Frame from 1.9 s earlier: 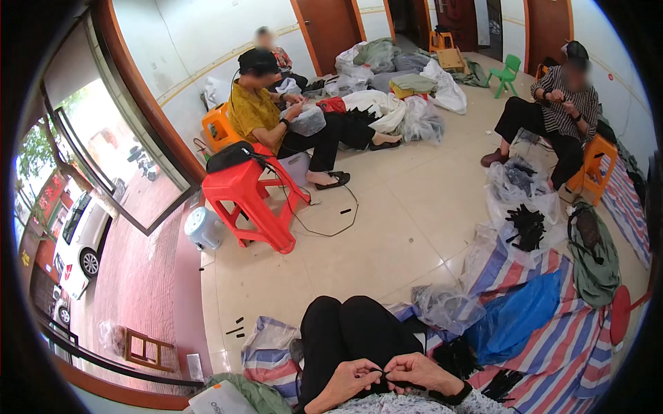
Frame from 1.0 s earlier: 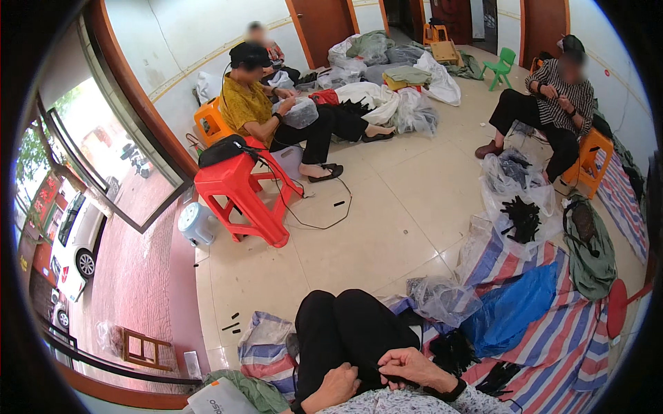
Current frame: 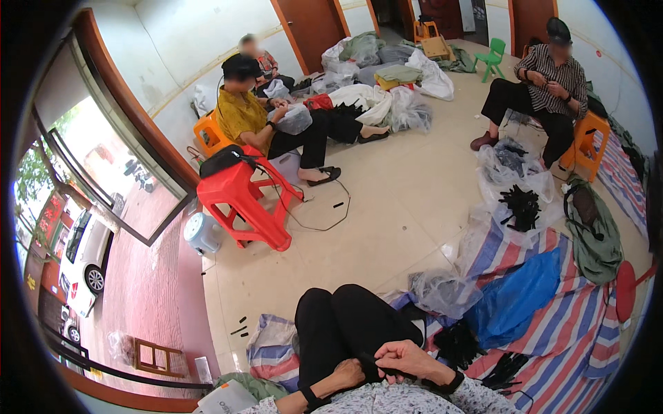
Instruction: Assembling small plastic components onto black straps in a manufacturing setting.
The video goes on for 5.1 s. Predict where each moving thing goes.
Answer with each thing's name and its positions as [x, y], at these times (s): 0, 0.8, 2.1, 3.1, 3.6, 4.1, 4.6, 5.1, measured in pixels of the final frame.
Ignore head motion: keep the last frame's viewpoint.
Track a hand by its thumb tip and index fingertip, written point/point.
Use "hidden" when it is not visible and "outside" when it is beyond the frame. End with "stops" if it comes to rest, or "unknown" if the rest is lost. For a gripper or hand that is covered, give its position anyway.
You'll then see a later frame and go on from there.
black strap: [374, 361] [380, 357] hidden [360, 368] [380, 348] [378, 339] [382, 342] [382, 345]
small metal buckle: hidden hidden hidden hidden [373, 344] [346, 336] [350, 338] [355, 342]
left hand: [362, 376]/[360, 375] [361, 364]/[363, 363] [372, 358]/[373, 367] [355, 360]/[355, 367] [366, 334]/[367, 345] [342, 334]/[354, 324] [346, 336]/[357, 328] [349, 339]/[358, 336]
right hand: [379, 361]/[377, 364] [385, 357]/[381, 358] [379, 363]/[380, 367] [365, 372]/[365, 369] [377, 346]/[377, 343] [381, 338]/[381, 337] [384, 341]/[385, 339] [385, 345]/[385, 343]

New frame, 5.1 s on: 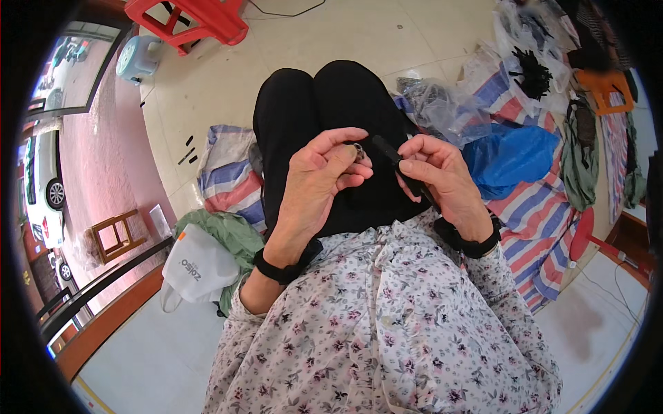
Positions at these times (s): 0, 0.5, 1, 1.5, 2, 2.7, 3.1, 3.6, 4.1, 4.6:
black strap: [399, 161] [389, 159] [378, 149] [379, 157] [391, 148] [402, 147] [401, 146] [400, 149] [401, 153] hidden
small metal buckle: [357, 151] hidden hidden hidden [381, 163] [385, 155] [384, 157] [383, 159] [381, 163] hidden
left hand: [348, 145]/[360, 142] [360, 155]/[368, 152] [368, 153]/[368, 148] [363, 162]/[366, 160] [375, 160]/[380, 149] [373, 154]/[378, 141] [374, 157]/[379, 144] [376, 158]/[380, 151] [377, 165]/[382, 158] [386, 152]/[390, 144]
right hand: [406, 162]/[402, 158] [398, 159]/[399, 157] [380, 154]/[379, 155] [381, 165]/[385, 171] [388, 155]/[387, 160] [398, 156]/[394, 159] [396, 154]/[393, 158] [392, 158]/[391, 159] [388, 162]/[391, 163] [425, 148]/[412, 161]

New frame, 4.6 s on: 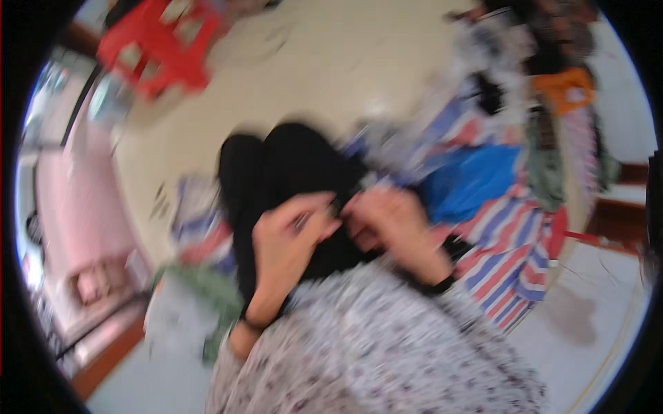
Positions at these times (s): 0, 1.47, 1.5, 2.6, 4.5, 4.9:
black strap: hidden [356, 213] [361, 213] [321, 214] [323, 213] [332, 209]
small metal buckle: hidden [354, 201] [355, 201] [313, 206] [314, 207] [310, 201]
left hand: [325, 213]/[328, 204] [330, 203]/[336, 199] [344, 200]/[349, 196] [307, 208]/[313, 200] [306, 206]/[308, 199] [301, 195]/[307, 189]
right hand: [361, 201]/[352, 215] [357, 216]/[344, 216] [366, 214]/[353, 215] [328, 215]/[318, 219] [332, 218]/[324, 223] [342, 207]/[336, 213]

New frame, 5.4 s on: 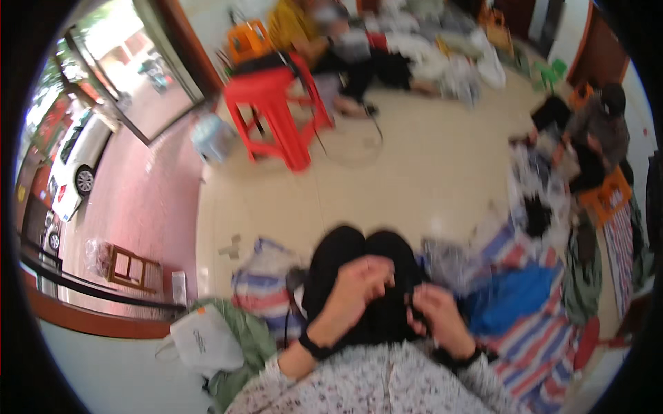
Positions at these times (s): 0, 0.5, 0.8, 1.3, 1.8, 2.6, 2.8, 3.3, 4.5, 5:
small metal buckle: [394, 275] [392, 265] [396, 275] [397, 285] [399, 291] hidden hidden hidden hidden hidden
left hand: [385, 273]/[391, 271] [381, 263]/[390, 256] [389, 270]/[398, 265] [393, 282]/[399, 275] [395, 292]/[401, 284] [401, 297]/[402, 290] [413, 303]/[416, 295] [405, 293]/[407, 294] [403, 299]/[402, 301] [406, 314]/[404, 320]
right hand: [416, 298]/[410, 302] [417, 288]/[406, 294] [415, 288]/[406, 298] [414, 290]/[407, 300] [415, 293]/[408, 303] [412, 292]/[417, 281] [414, 294]/[421, 288] [415, 293]/[417, 286] [405, 293]/[406, 287] [403, 302]/[404, 296]

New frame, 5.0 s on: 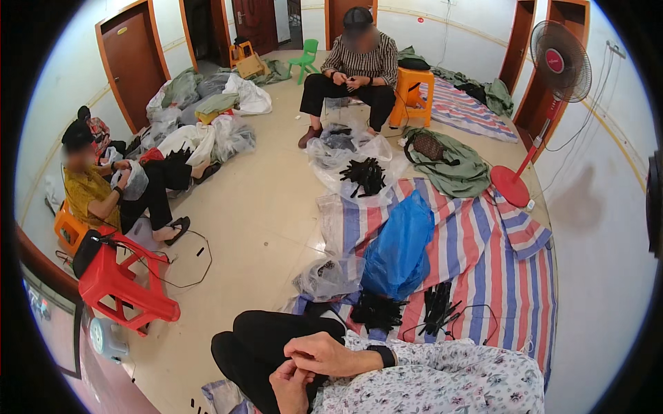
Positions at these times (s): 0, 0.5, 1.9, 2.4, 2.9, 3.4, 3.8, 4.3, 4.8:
left hand: [304, 363]/[311, 366] [298, 369]/[297, 360] [288, 358]/[297, 361] [295, 358]/[300, 364] [291, 362]/[299, 366] [278, 361]/[288, 366] [292, 360]/[298, 361] stops
right hand: [295, 358]/[291, 354] [298, 362]/[294, 350] [300, 359]/[302, 354] [305, 360]/[304, 354] [303, 363]/[304, 357] [304, 359]/[296, 355] [303, 355]/[300, 356] [306, 354]/[299, 356] [307, 362]/[302, 361]

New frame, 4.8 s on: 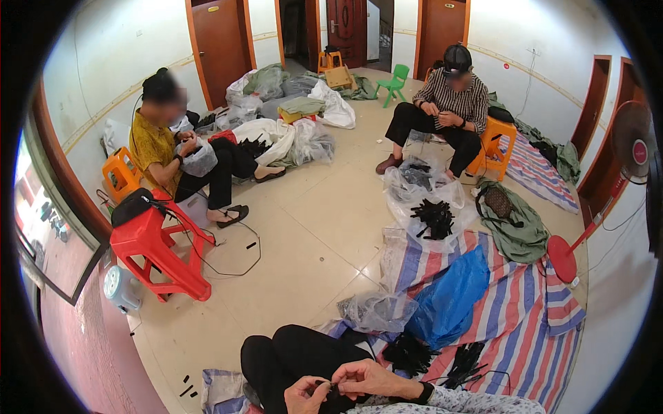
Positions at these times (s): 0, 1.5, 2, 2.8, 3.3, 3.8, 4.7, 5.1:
black strap: [334, 387] [333, 385] [335, 385] [335, 379] [340, 371] [340, 371] [345, 359] [343, 357]
left hand: [327, 384]/[329, 385] [332, 390]/[335, 383] [326, 386]/[331, 381] [334, 383]/[333, 379] [341, 374]/[337, 372] [338, 375]/[335, 372] [331, 379]/[337, 374] [323, 380]/[329, 377]
right hand: [340, 388]/[334, 385] [341, 386]/[338, 381] [342, 386]/[329, 382] [343, 379]/[334, 372] [347, 374]/[339, 364] [345, 371]/[343, 371] [351, 361]/[349, 362] [349, 362]/[346, 362]

